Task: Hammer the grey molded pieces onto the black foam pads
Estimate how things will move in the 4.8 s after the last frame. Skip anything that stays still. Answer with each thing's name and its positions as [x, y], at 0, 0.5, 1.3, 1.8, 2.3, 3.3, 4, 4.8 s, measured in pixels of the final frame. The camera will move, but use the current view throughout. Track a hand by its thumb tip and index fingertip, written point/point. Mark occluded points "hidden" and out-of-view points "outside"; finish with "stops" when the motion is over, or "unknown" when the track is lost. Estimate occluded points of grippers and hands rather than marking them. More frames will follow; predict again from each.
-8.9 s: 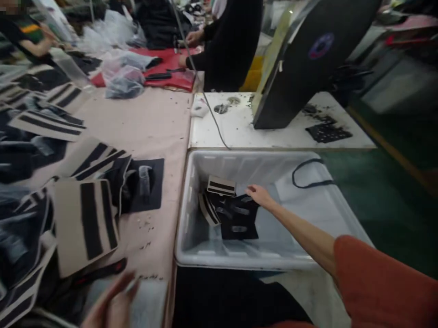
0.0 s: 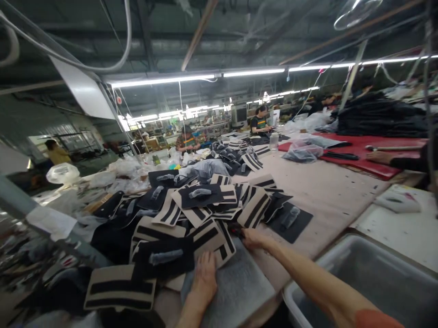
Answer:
red and black claw hammer: hidden hidden [256, 241] [264, 219] [263, 234] [255, 229] [266, 238] [264, 236]
small white punch tool: hidden hidden hidden hidden [225, 251] [209, 246] [199, 264] [201, 282]
black pad with grey molded piece: hidden hidden hidden hidden [254, 249] [254, 249] [223, 317] [223, 313]

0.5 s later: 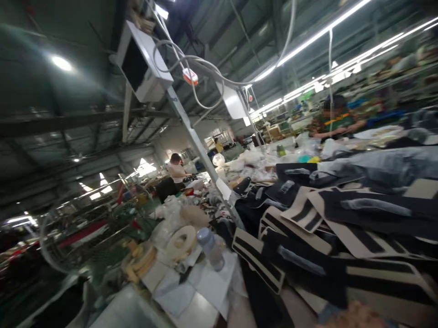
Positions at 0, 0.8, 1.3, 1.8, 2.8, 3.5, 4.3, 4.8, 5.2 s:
small white punch tool: hidden hidden hidden outside [400, 298] [362, 303] outside [353, 310] [364, 302]

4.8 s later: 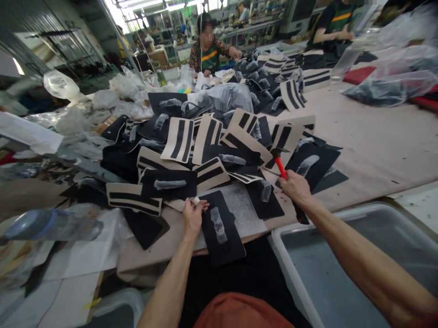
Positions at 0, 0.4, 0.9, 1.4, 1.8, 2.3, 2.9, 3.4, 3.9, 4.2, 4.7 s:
red and black claw hammer: [287, 182] [254, 212] [241, 230] [241, 228] [241, 231] [236, 207] [244, 200] [250, 217] stops
small white punch tool: [196, 201] [201, 193] [203, 194] [205, 194] [207, 197] [209, 201] [208, 198] [208, 200] [159, 184] [171, 196] [199, 195]
black pad with grey molded piece: [220, 228] [221, 228] [219, 230] [218, 231] [218, 231] [220, 233] [219, 230] [217, 235] [202, 229] [224, 215] [217, 231]
left hand: [203, 200]/[197, 200] [207, 193]/[204, 190] [209, 194]/[207, 193] [211, 195]/[209, 193] [212, 200]/[213, 196] [211, 203]/[213, 200] [212, 203]/[214, 199] [212, 203]/[212, 199] [174, 184]/[169, 182] [182, 197]/[177, 192] [207, 195]/[204, 193]
right hand: [278, 180]/[280, 180] [246, 207]/[251, 214] [233, 219]/[236, 226] [234, 217]/[235, 224] [233, 216]/[235, 224] [231, 202]/[235, 205] [239, 203]/[243, 208] [223, 236]/[207, 227] [209, 226]/[208, 221] [216, 211]/[220, 204] [205, 222]/[213, 210]

